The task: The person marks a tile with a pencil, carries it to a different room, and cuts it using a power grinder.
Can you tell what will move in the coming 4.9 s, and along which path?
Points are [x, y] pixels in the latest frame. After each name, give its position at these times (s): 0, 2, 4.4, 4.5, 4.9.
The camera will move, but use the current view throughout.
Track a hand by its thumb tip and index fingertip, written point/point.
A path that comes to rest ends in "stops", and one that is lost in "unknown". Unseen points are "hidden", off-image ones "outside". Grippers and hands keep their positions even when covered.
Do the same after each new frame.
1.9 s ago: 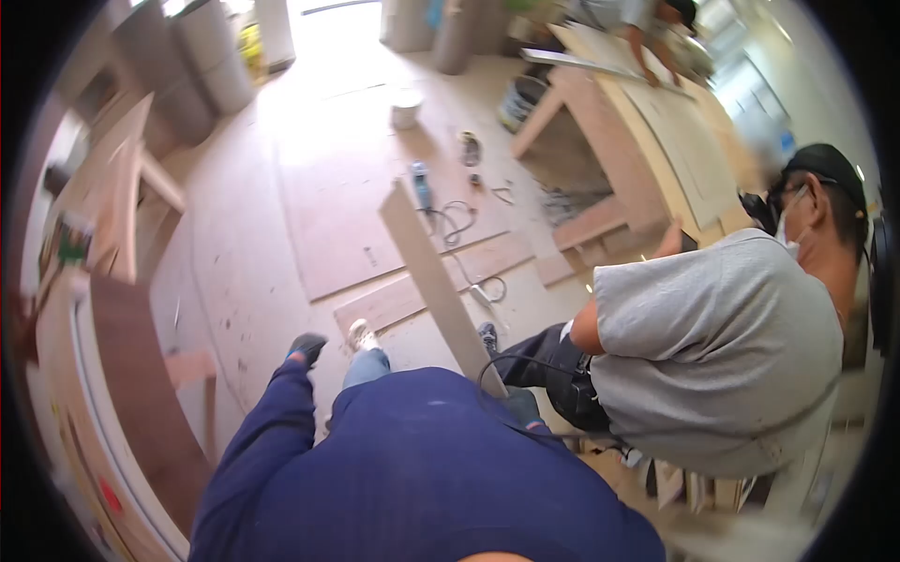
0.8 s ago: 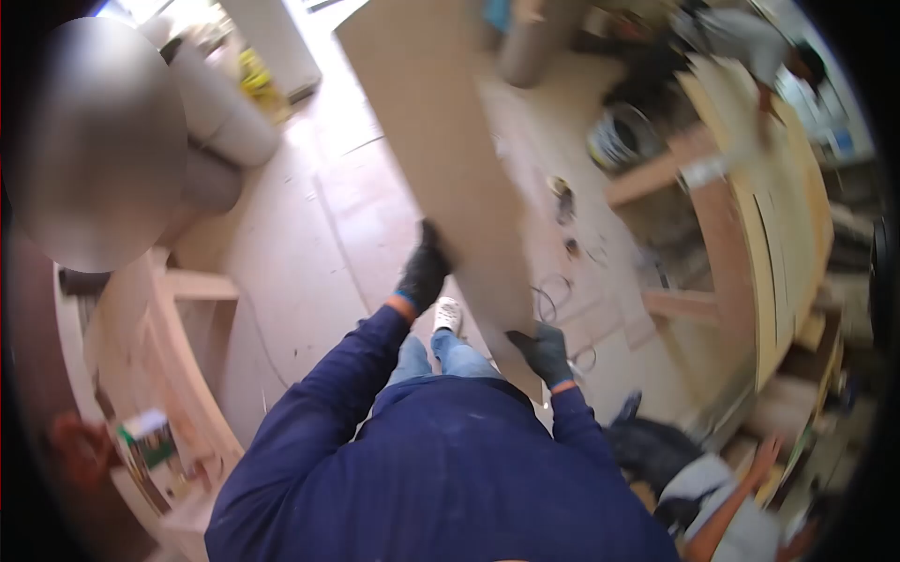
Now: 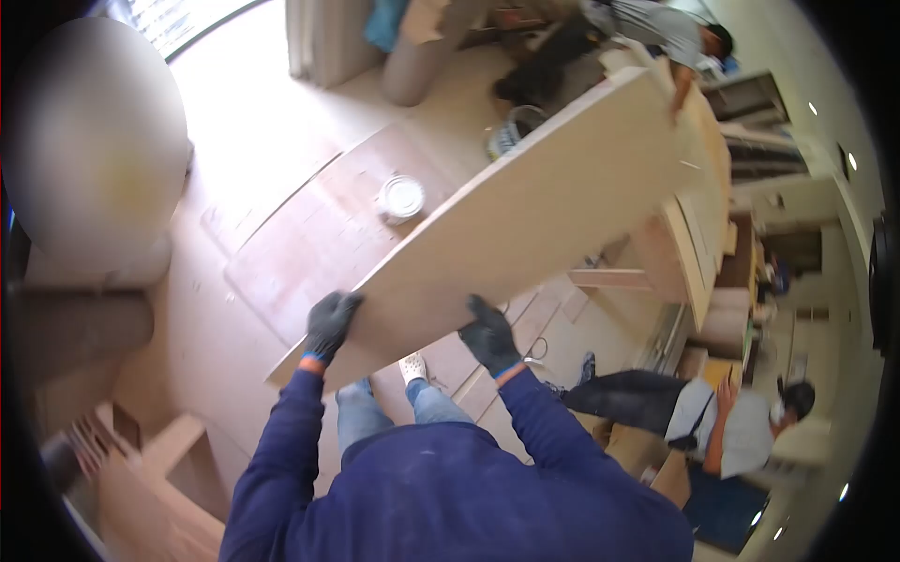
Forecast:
long beige tile plank: [478, 239] [371, 242] [369, 233] stops
left hand: [356, 295]/[354, 307] [325, 255]/[318, 271] [365, 268]/[353, 269] [372, 270]/[361, 272] [422, 301]/[421, 303]
right hand: [464, 307]/[459, 298] [378, 269]/[386, 257] [421, 277]/[419, 270] [428, 280]/[427, 275] [461, 303]/[469, 292]

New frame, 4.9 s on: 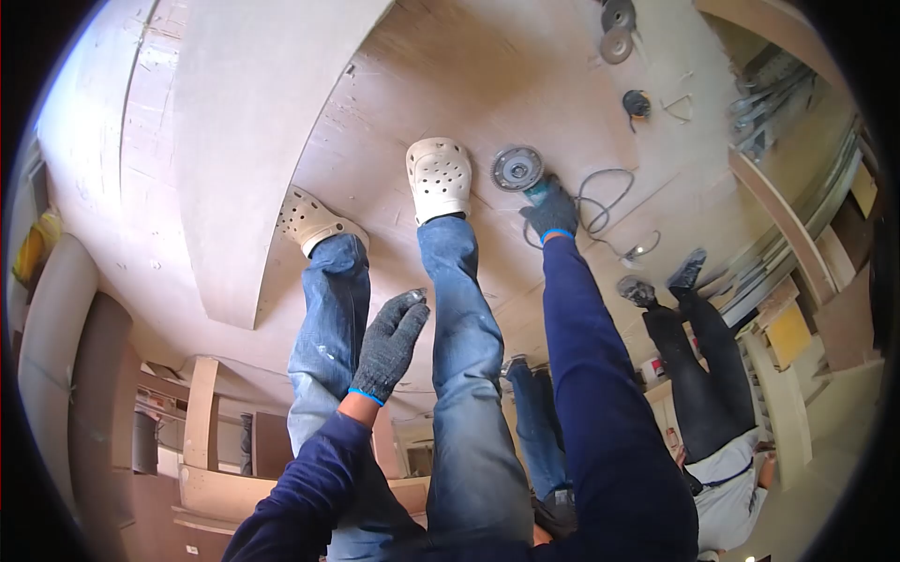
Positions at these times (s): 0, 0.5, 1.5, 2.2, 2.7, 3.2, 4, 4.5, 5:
teal angle grinder: [534, 188] [495, 291] hidden hidden outside outside outside outside outside
left hand: [417, 313]/[418, 300] [473, 346]/[469, 309] [398, 417]/[59, 240] outside outside/[186, 33] unknown
right hand: [534, 207]/[555, 180] [490, 348]/[484, 320] [183, 301]/[62, 175] unknown

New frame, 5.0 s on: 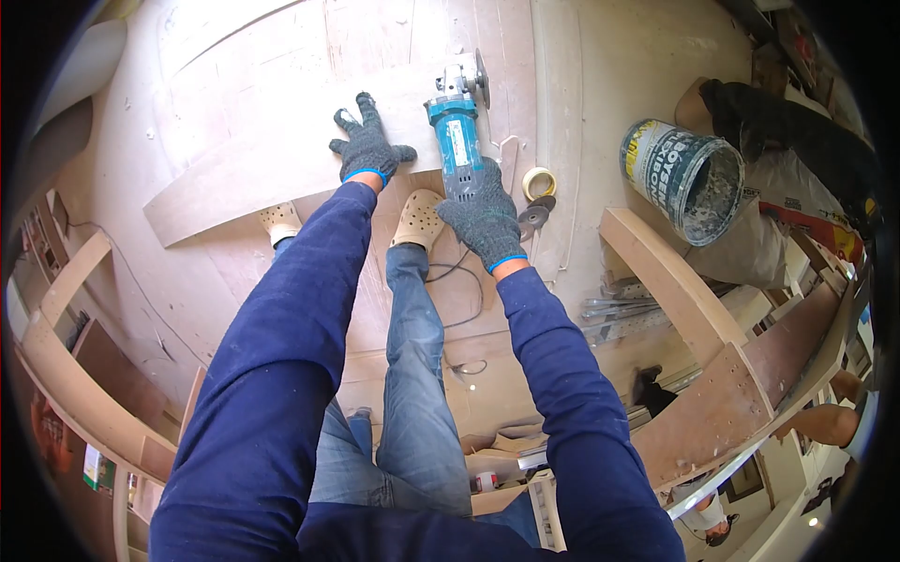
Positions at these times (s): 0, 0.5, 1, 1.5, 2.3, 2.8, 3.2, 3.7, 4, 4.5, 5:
teal angle grinder: [458, 135] [459, 142] [460, 147] [463, 159] [463, 164] [464, 170] [464, 174] [467, 176] [468, 179] [480, 158] [516, 132]
right hand: [446, 206]/[479, 161] [448, 213]/[481, 167] [448, 219]/[481, 173] [451, 226]/[482, 184] [450, 230]/[483, 189] [450, 236]/[482, 193] [451, 241]/[484, 197] [457, 240]/[487, 197] [461, 244]/[489, 202] [437, 220]/[486, 197] [477, 123]/[485, 157]

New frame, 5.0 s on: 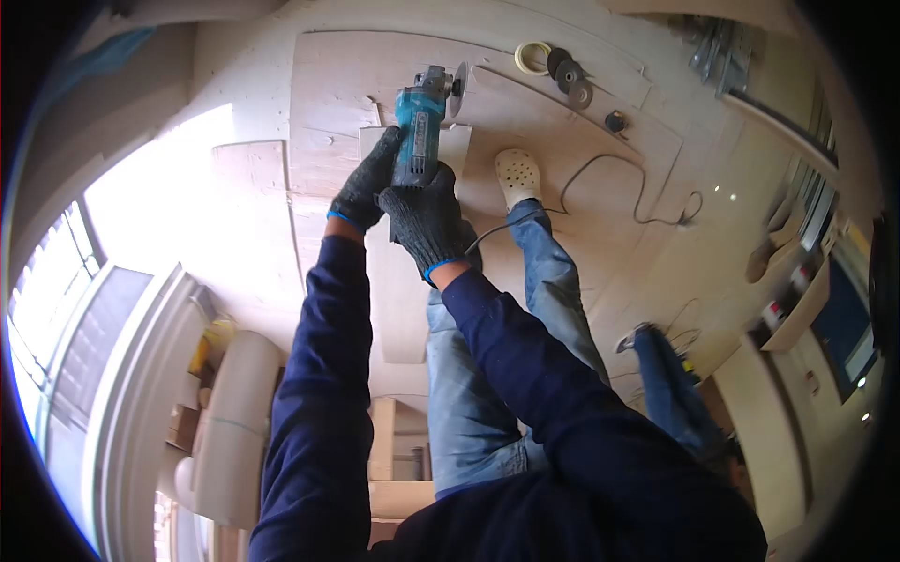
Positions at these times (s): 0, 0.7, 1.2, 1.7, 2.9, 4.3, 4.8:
left hand: [394, 147]/[411, 140] [402, 151]/[403, 138] [428, 149]/[431, 137] [432, 145]/[424, 145] [428, 154]/[425, 143] unknown
right hand: [385, 192]/[427, 173] [386, 166]/[424, 158] [393, 161]/[427, 159] [392, 161]/[426, 163] [383, 168]/[423, 163] [387, 174]/[421, 170] [386, 179]/[423, 169]

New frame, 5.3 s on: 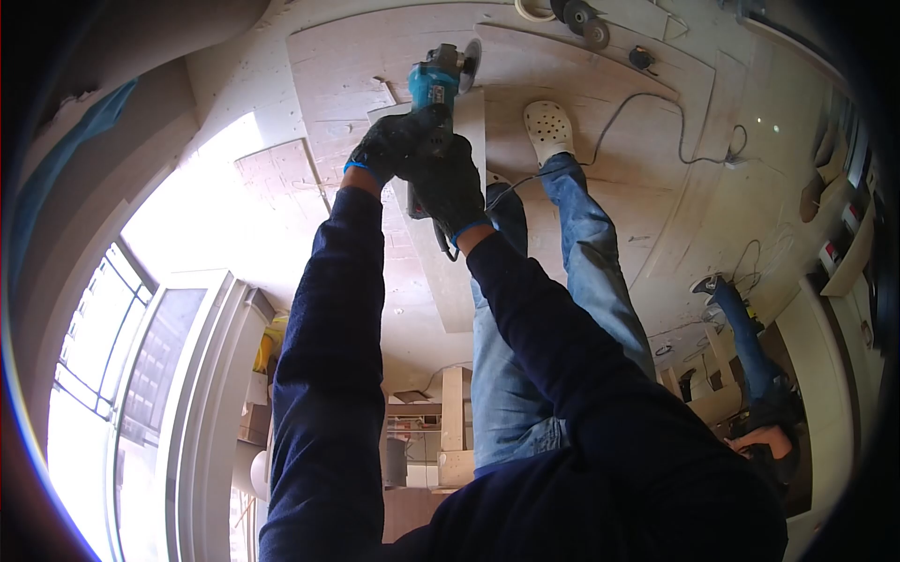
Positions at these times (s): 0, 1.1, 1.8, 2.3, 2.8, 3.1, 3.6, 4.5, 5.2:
teal angle grinder: [432, 104] [437, 102] [444, 98] [441, 102] [440, 104] [437, 106] [406, 127] [428, 224] [430, 216]
left hand: [428, 129]/[427, 121] [429, 117]/[432, 127] [432, 123]/[440, 111] [437, 115]/[437, 125] [435, 118]/[438, 127] [431, 117]/[435, 131] [410, 145]/[425, 138] [444, 230]/[456, 211] [443, 223]/[461, 201]

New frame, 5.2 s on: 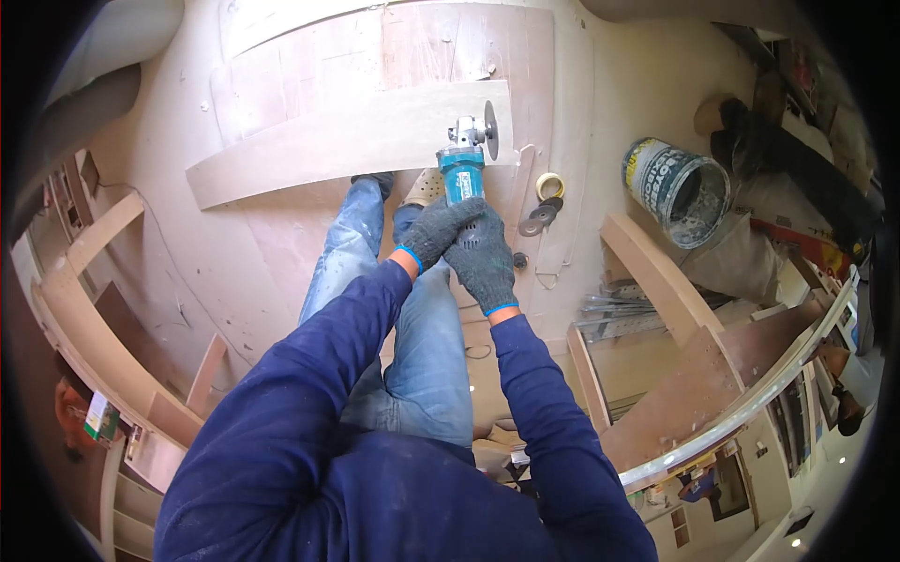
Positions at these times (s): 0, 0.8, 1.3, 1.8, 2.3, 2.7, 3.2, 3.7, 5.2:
teal angle grinder: [464, 180] [544, 160] [530, 153] [541, 161] [523, 150] [525, 151] [529, 155] [479, 137] [229, 184]
left hand: [476, 200]/[479, 204] [535, 164]/[523, 160] [505, 144]/[489, 135] [533, 167]/[508, 153] [485, 137]/[477, 125] [497, 148]/[486, 136] [519, 164]/[503, 155] [467, 171]/[475, 166] [232, 185]/[257, 175]
right hand: [446, 241]/[475, 211] [521, 158]/[516, 175] [526, 148]/[514, 167] [529, 152]/[512, 165] [527, 153]/[509, 166] [518, 151]/[503, 162] [503, 147]/[497, 162] [456, 200]/[493, 179] [231, 210]/[234, 184]

